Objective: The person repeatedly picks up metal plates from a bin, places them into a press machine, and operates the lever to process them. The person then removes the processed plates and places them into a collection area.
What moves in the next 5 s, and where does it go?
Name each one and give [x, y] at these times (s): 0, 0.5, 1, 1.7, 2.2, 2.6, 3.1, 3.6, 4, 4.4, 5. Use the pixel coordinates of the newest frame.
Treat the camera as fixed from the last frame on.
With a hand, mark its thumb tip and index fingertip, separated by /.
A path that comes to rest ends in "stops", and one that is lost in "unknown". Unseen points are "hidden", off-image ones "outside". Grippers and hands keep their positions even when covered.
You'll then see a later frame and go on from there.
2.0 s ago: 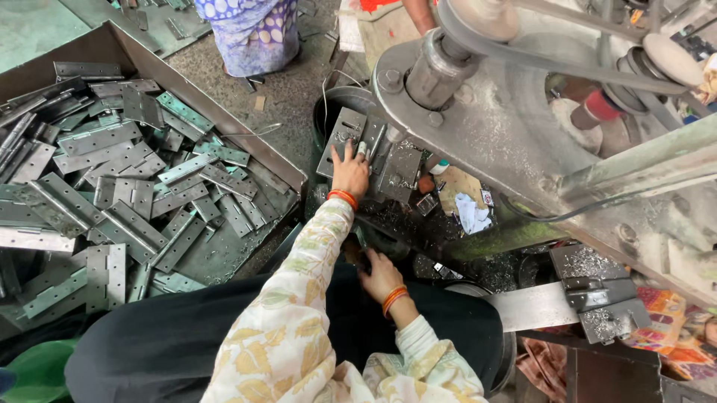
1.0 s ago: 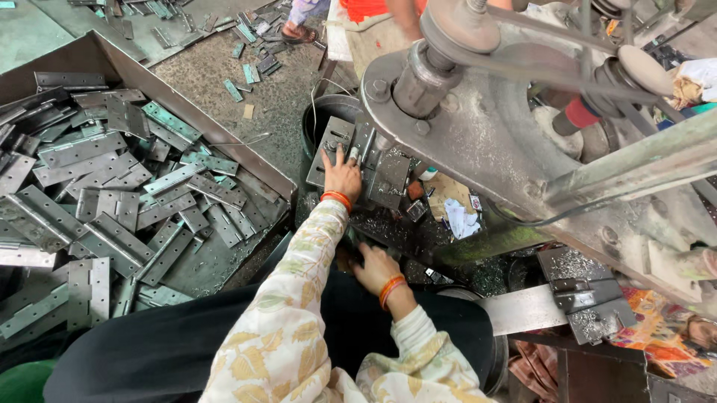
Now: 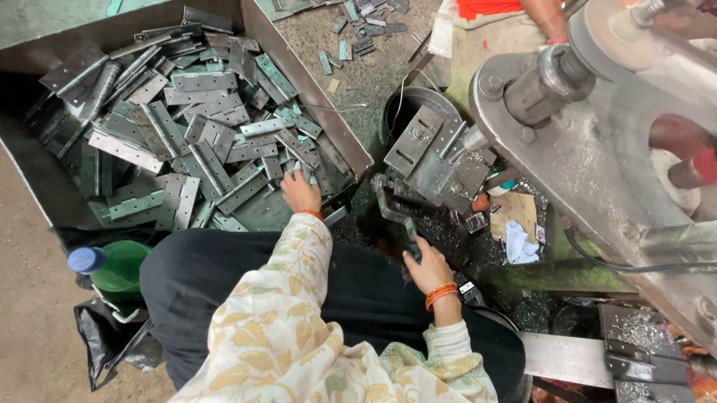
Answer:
bent metal lever handle: [400, 222] [397, 216] [389, 215] [401, 229] [406, 235] [399, 238] [399, 239] [396, 245] [393, 246] [401, 236] [397, 243]
steel hinge plate: [334, 156] [334, 156] [321, 150] [401, 159] [422, 184] [428, 171] [430, 166] [429, 160] [439, 148] stops
left hand: [316, 176]/[300, 161] [319, 157]/[327, 151] [323, 171]/[334, 166] [377, 162]/[409, 146] [397, 207]/[417, 196] [400, 193]/[419, 187] [408, 192]/[411, 181] [413, 182]/[418, 169] [425, 171]/[430, 161] [424, 171]/[427, 159] [427, 164]/[430, 153]
right hand: [405, 252]/[413, 234] [402, 249]/[411, 233] [390, 251]/[400, 234] [395, 260]/[405, 242] [396, 264]/[405, 245] [391, 269]/[403, 250] [388, 274]/[402, 255] [383, 279]/[395, 258] [379, 281]/[390, 260] [395, 266]/[406, 246] [385, 277]/[395, 258]

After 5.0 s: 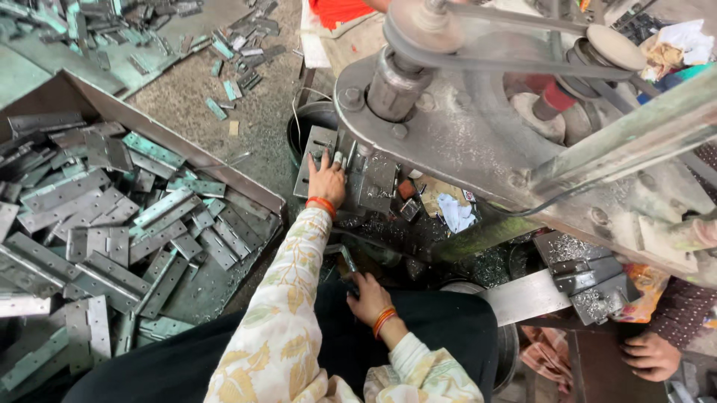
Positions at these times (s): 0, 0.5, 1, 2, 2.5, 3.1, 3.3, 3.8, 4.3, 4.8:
bent metal lever handle: [346, 259] [350, 260] [353, 262] [347, 256] [346, 253] [346, 254] [345, 266] [345, 262] [349, 258] [334, 247]
steel hinge plate: [348, 156] [348, 203] [352, 220] [346, 185] [347, 178] [350, 165] [349, 163] [349, 157] stops
left hand: [343, 175]/[342, 163] [328, 236]/[332, 219] [333, 218]/[328, 207] [335, 215]/[335, 197] [333, 203]/[335, 190] [342, 184]/[344, 171] [342, 187]/[344, 177] [341, 177]/[343, 163] [300, 213]/[293, 189] [229, 255]/[202, 242]
right hand: [348, 296]/[351, 273] [349, 295]/[354, 272] [368, 243]/[377, 221] [348, 299]/[354, 269] [348, 293]/[353, 267] [350, 291]/[353, 271] [346, 305]/[345, 283] [347, 299]/[347, 277] [353, 292]/[354, 272] [346, 281]/[347, 261]

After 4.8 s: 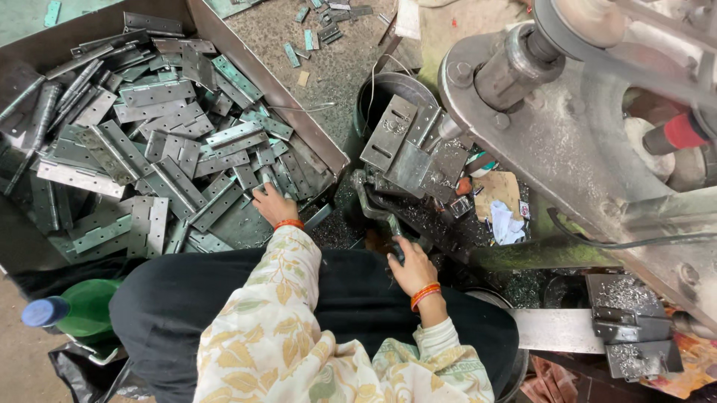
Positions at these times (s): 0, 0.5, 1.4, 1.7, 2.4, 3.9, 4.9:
bent metal lever handle: [389, 219] [391, 226] [406, 241] [403, 243] [402, 238] [390, 246] [393, 222]
steel hinge plate: [282, 179] [273, 189] hidden hidden [399, 169] [379, 152] [403, 158]
left hand: [285, 197]/[265, 178] [286, 210]/[267, 188] [328, 181]/[328, 159] [384, 201]/[397, 185] [393, 224]/[421, 200] [397, 158]/[403, 143] [402, 169]/[407, 154]
right hand: [390, 255]/[396, 237] [389, 259]/[395, 241] [389, 274]/[396, 257] [391, 270]/[393, 258] [388, 273]/[398, 257] [382, 264]/[380, 250] [385, 256]/[395, 238]

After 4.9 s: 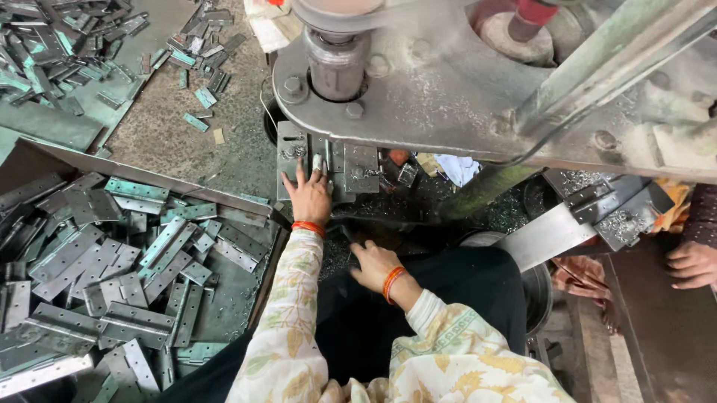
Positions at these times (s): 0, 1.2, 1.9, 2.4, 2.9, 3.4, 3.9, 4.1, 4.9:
bent metal lever handle: [345, 235] [352, 242] [352, 239] [355, 234] [355, 234] [351, 231] [355, 246] [358, 248] [353, 232]
steel hinge plate: [330, 166] [329, 151] [334, 182] [356, 193] [335, 171] [330, 161] [331, 166] [332, 167] [329, 144]
left hand: [326, 184]/[323, 166] [326, 162]/[322, 146] [328, 215]/[327, 199] [328, 194]/[329, 186] [336, 207]/[329, 182] [327, 194]/[325, 176] [329, 204]/[325, 189] [328, 201]/[324, 187] [327, 174]/[324, 158]
right hand: [354, 271]/[355, 249] [362, 280]/[360, 257] [359, 271]/[357, 249] [372, 199]/[375, 182] [353, 202]/[345, 180] [360, 271]/[358, 245] [365, 283]/[362, 263] [365, 283]/[361, 261] [363, 254]/[362, 233]

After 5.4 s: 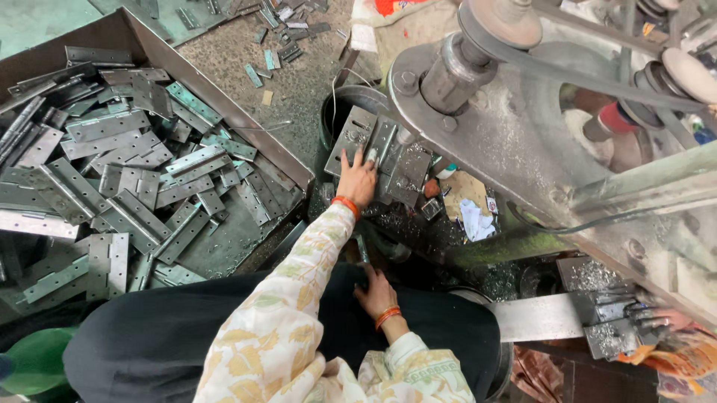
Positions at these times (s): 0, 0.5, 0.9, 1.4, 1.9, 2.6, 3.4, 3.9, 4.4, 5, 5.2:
bent metal lever handle: [362, 249] [363, 243] [365, 240] [355, 222] [357, 219] [362, 228] [368, 246] [366, 236] [360, 250] [364, 244] [368, 240]
steel hinge plate: [384, 146] [390, 131] [388, 134] [387, 135] [387, 135] [387, 135] [387, 135] hidden hidden hidden hidden
steel hinge plate: [254, 203] [254, 203] [254, 203] [254, 203] [247, 186] [246, 196] [385, 177] [381, 173] [379, 165] stops
left hand: [373, 177]/[375, 165] [379, 154]/[380, 139] [368, 168]/[369, 149] [268, 203]/[250, 188] [243, 201]/[233, 180] [254, 200]/[229, 183] [368, 217]/[376, 196] [365, 209]/[378, 194] [366, 200]/[373, 181] [367, 181]/[367, 171] [369, 188]/[366, 181]
right hand: [357, 285]/[362, 262] [360, 280]/[365, 256] [362, 274]/[369, 248] [367, 258]/[373, 235] [366, 254]/[372, 233] [368, 261]/[374, 240] [366, 268]/[373, 246] [362, 269]/[370, 245] [354, 291]/[361, 267] [359, 278]/[367, 257] [364, 273]/[371, 249]

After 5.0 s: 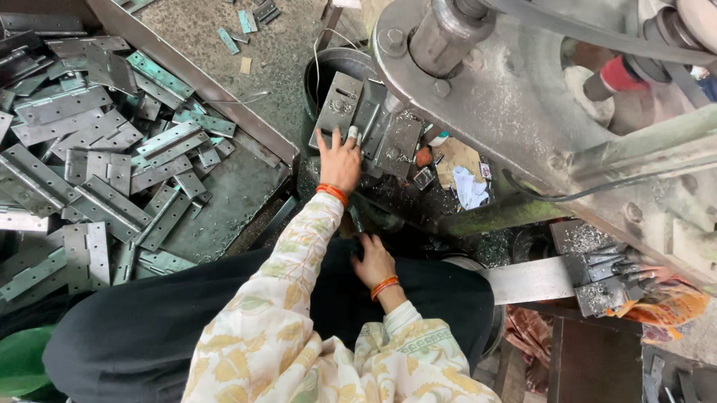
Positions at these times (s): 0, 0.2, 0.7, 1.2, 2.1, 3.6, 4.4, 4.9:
steel hinge plate: [370, 127] [369, 132] [367, 125] [376, 114] [377, 98] [375, 102] [373, 134] [368, 157]
left hand: [356, 154]/[356, 144] [359, 162]/[355, 154] [355, 155]/[353, 144] [368, 143]/[366, 133] [370, 125]/[366, 116] [370, 129]/[364, 122] [359, 167]/[355, 153] [349, 184]/[352, 171]

